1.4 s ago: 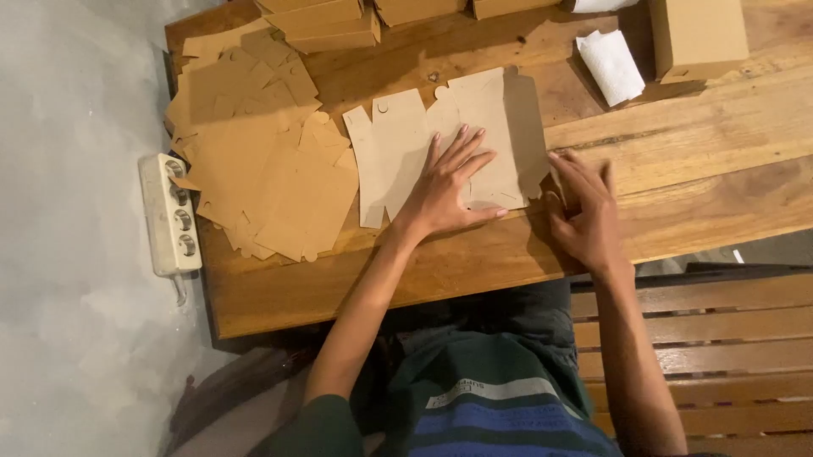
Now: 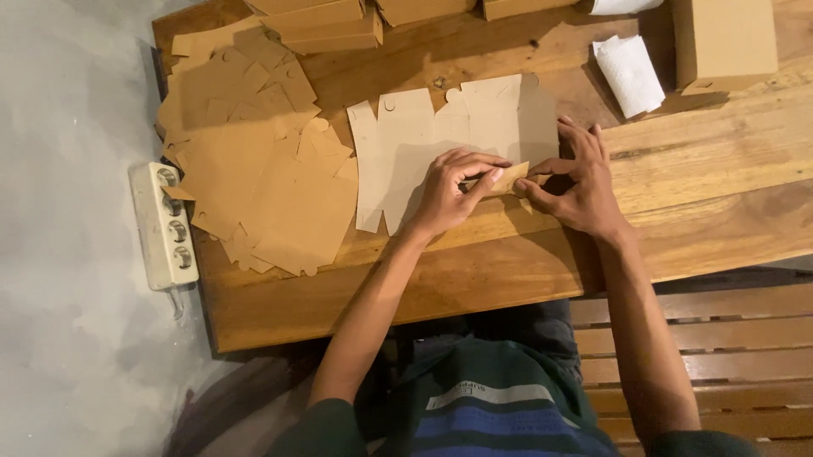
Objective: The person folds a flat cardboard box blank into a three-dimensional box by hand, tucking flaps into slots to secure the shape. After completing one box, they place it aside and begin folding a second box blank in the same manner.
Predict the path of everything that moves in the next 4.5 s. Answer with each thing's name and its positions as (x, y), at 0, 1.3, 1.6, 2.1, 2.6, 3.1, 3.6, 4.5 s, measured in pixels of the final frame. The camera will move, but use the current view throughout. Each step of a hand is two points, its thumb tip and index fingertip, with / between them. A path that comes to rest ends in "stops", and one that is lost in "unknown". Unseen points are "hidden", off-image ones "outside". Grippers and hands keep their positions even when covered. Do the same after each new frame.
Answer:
left hand: (502, 170)/(505, 178) (506, 183)/(507, 181) (506, 188)/(506, 186) (481, 215)/(484, 182) (458, 209)/(463, 204) (484, 198)/(479, 182) (488, 199)/(497, 172) (484, 203)/(502, 172)
right hand: (518, 184)/(533, 177) (517, 190)/(538, 181) (515, 191)/(519, 165) (512, 183)/(520, 182) (514, 182)/(517, 184) (509, 188)/(511, 188) (509, 187)/(510, 189) (500, 197)/(502, 193)

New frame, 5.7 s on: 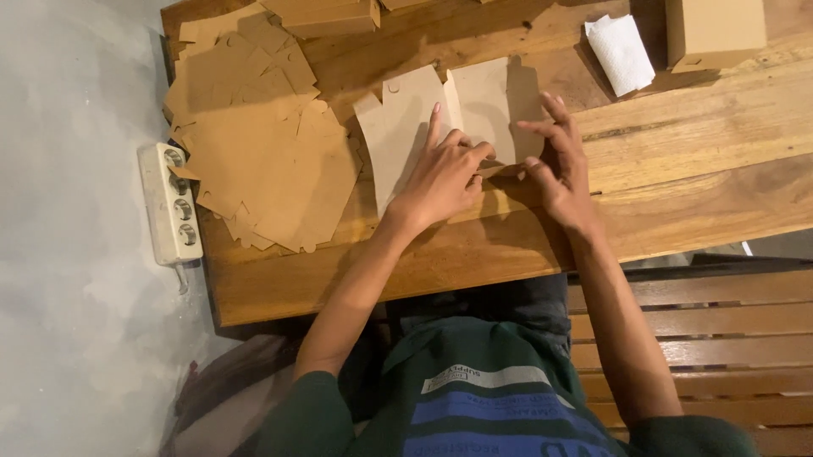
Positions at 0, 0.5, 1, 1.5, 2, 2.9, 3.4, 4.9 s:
brown cardboard folding box: (451, 132) (450, 133) (475, 152) (456, 142) (469, 129) (464, 123) (444, 115) (434, 131)
left hand: (476, 179)/(487, 160) (503, 175)/(503, 176) (462, 221)/(470, 229) (430, 214)/(444, 212) (426, 163)/(437, 157) (448, 169)/(455, 159) (448, 166)/(453, 154) (459, 171)/(463, 157)
right hand: (525, 157)/(518, 125) (559, 137)/(544, 105) (584, 115)/(570, 94) (519, 163)/(512, 149) (482, 208)/(469, 195) (434, 224)/(448, 203) (440, 213)/(453, 199) (489, 205)/(483, 178)

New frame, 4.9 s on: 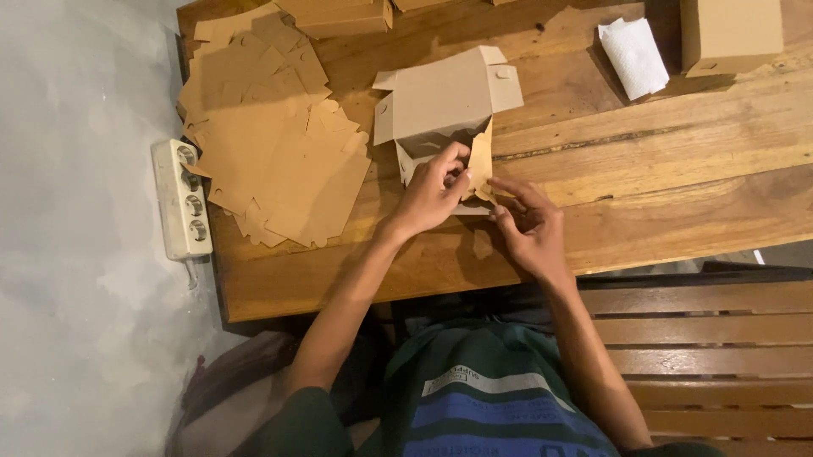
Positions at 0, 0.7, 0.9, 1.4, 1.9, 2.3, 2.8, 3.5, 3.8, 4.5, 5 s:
brown cardboard folding box: (445, 132) (464, 134) (460, 134) (461, 130) (460, 130) (461, 131) (483, 134) (481, 142) (492, 139) (503, 144) (501, 138)
left hand: (469, 172)/(473, 158) (467, 180)/(477, 168) (465, 176)/(475, 166) (470, 185)/(479, 171) (470, 185)/(477, 169) (471, 191)/(477, 173) (467, 206)/(477, 202) (454, 201)/(467, 191) (457, 202)/(464, 199) (464, 213)/(475, 204) (440, 215)/(443, 209)
right hand: (499, 206)/(493, 180) (466, 229)/(468, 213) (474, 228)/(477, 210) (482, 201)/(493, 191) (483, 197)/(490, 192) (483, 195)/(490, 186) (520, 192)/(514, 175) (492, 198)/(490, 188) (510, 181)/(513, 180) (490, 211)/(489, 188) (493, 209)/(490, 203)

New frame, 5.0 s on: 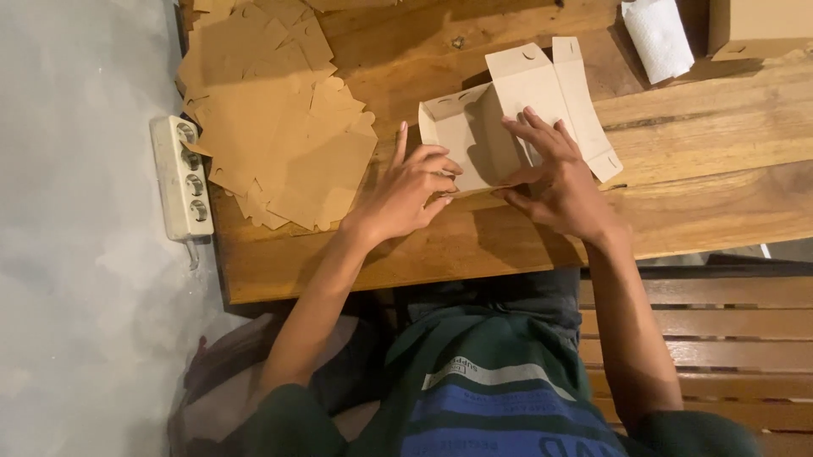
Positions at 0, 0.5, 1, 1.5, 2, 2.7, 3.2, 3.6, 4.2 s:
brown cardboard folding box: (514, 122) (516, 125) (511, 127) (511, 128) (510, 129) stops
left hand: (448, 201)/(451, 195) (471, 191)/(482, 183) (474, 184)/(476, 186) (473, 185)/(477, 185) (473, 190)/(476, 188) (478, 188)/(478, 187) (443, 191)/(443, 187) (456, 194)/(454, 185) (463, 191)/(465, 186)
right hand: (504, 196)/(501, 190) (494, 189)/(504, 188) (484, 192)/(499, 191) (483, 191)/(501, 187) (488, 191)/(499, 185) (487, 196)/(491, 187) stops

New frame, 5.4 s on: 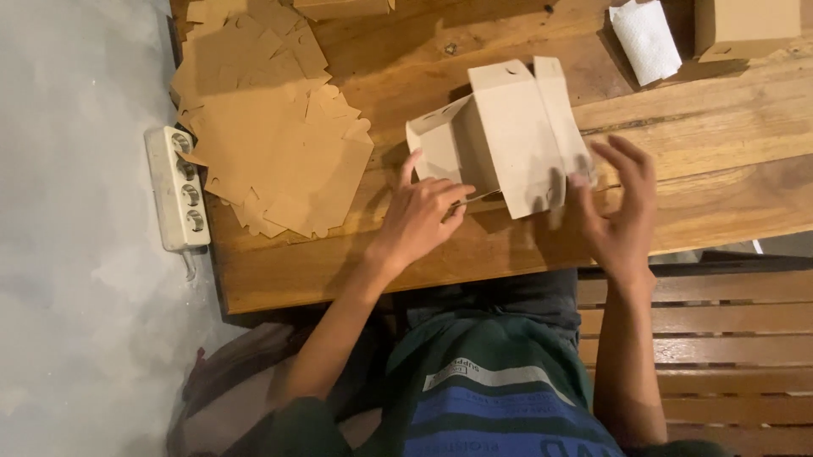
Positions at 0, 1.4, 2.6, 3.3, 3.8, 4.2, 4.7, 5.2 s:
brown cardboard folding box: (495, 140) (472, 190) (453, 155) (451, 159) (446, 161) (442, 159) (446, 141) (468, 151)
left hand: (460, 207)/(470, 195) (525, 232)/(527, 214) (502, 182)/(503, 173) (506, 186)/(498, 178) (503, 185)/(495, 182) (506, 189)/(492, 180) (495, 179)/(488, 180) (417, 181)/(376, 166)
right hand: (576, 175)/(592, 142) (534, 178)/(533, 166) (534, 165)/(530, 160) (513, 171)/(518, 169) (501, 179)/(503, 174) (491, 176)/(514, 150) (493, 176)/(509, 151) (536, 139)/(541, 119)

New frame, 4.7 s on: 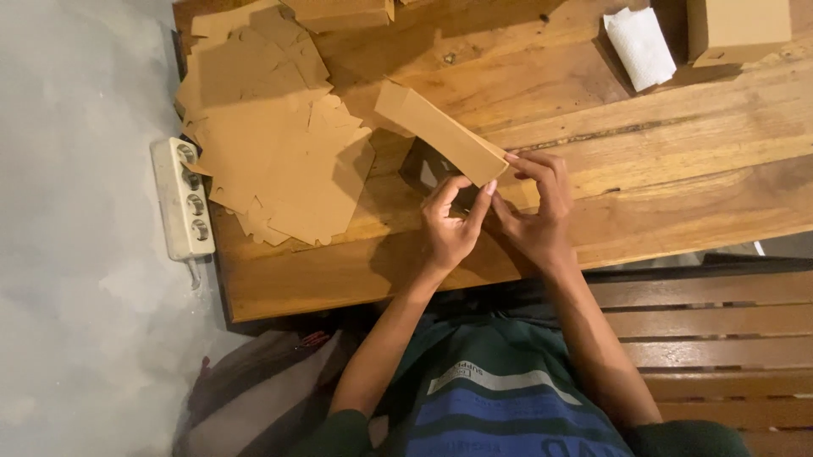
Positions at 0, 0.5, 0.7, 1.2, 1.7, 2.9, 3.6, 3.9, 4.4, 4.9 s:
brown cardboard folding box: (445, 147) (467, 157) (478, 164) (490, 160) (508, 148) (509, 139) (510, 143) (512, 149) (516, 150) (516, 157)
left hand: (494, 184)/(486, 185) (417, 187)/(377, 173) (416, 188)/(399, 165) (437, 195)/(431, 193) (453, 207)/(456, 199) (465, 199)/(465, 192) (472, 200)/(469, 198) (468, 197)/(469, 198) (466, 201)/(463, 196) (465, 198)/(457, 184)
right hand: (492, 181)/(507, 156) (533, 145)/(537, 125) (536, 126)/(529, 117) (490, 201)/(495, 192) (496, 195)/(527, 180) (493, 192)/(521, 165) (486, 195)/(520, 161) (481, 195)/(515, 158) (475, 192)/(506, 154) (477, 191)/(492, 158)

